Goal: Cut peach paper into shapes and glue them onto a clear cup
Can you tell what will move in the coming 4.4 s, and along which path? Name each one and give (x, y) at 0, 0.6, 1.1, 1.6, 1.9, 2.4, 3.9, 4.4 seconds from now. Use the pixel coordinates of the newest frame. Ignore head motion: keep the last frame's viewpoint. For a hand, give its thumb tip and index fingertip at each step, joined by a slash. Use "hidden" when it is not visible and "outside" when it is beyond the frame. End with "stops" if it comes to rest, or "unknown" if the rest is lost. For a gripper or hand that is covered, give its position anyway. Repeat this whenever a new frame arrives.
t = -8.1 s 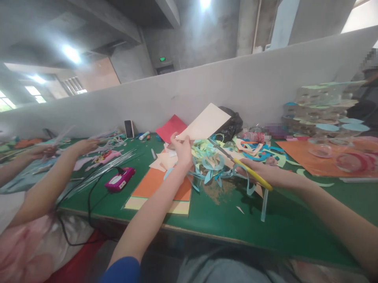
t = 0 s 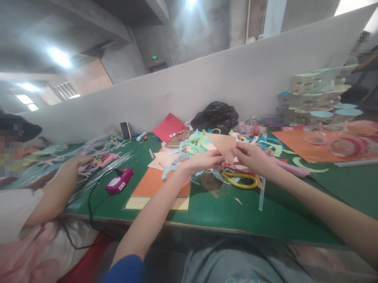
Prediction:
peach paper sheet: (223, 145) (222, 145) (222, 148) (225, 143) (237, 135) (232, 142) stops
left hand: (227, 159)/(224, 165) (218, 144)/(224, 145) (215, 142)/(217, 146) (216, 139)/(215, 140) (223, 139)/(220, 135) (213, 146)/(214, 140) (222, 135)/(221, 133) (224, 141)/(222, 139)
right hand: (232, 148)/(238, 157) (234, 150)/(240, 156) (232, 149)/(233, 151) (232, 143)/(236, 150) (250, 132)/(248, 133) (245, 138)/(243, 136) (238, 141)/(239, 142) (240, 139)/(240, 140)

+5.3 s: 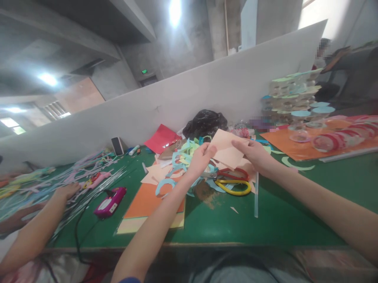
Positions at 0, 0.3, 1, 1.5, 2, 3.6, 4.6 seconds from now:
peach paper sheet: (228, 149) (228, 149) (173, 148) (148, 171) (154, 173) (158, 172) (158, 172)
peach paper sheet: (245, 169) (245, 169) (245, 169) (245, 169) (245, 169) (228, 162) (228, 139)
left hand: (218, 146)/(217, 150) (219, 149)/(218, 152) (172, 146)/(173, 148) (144, 165)/(145, 166) (148, 170)/(150, 169) (157, 168)/(156, 166) (160, 162)/(162, 160)
right hand: (230, 141)/(232, 148) (230, 141)/(235, 149) (229, 140)/(230, 151) (230, 141)/(231, 148) (237, 140)/(233, 146) (231, 160)/(231, 158) (237, 128)/(235, 130)

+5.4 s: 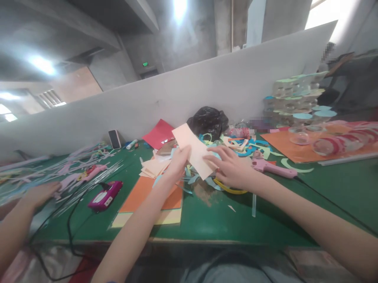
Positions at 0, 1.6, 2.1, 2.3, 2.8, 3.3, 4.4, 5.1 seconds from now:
peach paper sheet: (194, 150) (202, 145) (199, 135) (199, 136) (205, 149) (205, 147) (207, 151) (208, 151)
left hand: (194, 147)/(196, 149) (210, 152)/(211, 150) unknown
right hand: (219, 167)/(204, 158) (215, 149)/(216, 154) (212, 152)/(215, 157) (213, 152)/(221, 160) (212, 153)/(223, 160) (215, 151)/(224, 159) (212, 160)/(210, 160) (219, 154)/(211, 154)

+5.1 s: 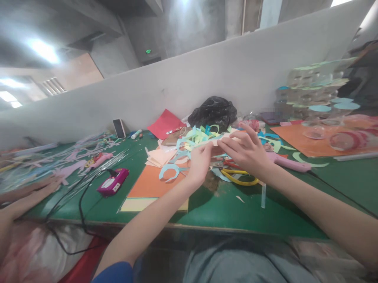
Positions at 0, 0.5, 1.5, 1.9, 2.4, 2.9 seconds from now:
peach paper sheet: (217, 141) (203, 129) (221, 134) (223, 126) (195, 125) (184, 119)
left hand: (214, 141)/(222, 145) (191, 131)/(196, 137) (206, 138)/(207, 144) (216, 142)/(212, 138) (195, 134)/(189, 135) (187, 128)/(186, 131)
right hand: (228, 144)/(219, 144) (237, 134)/(232, 136) unknown

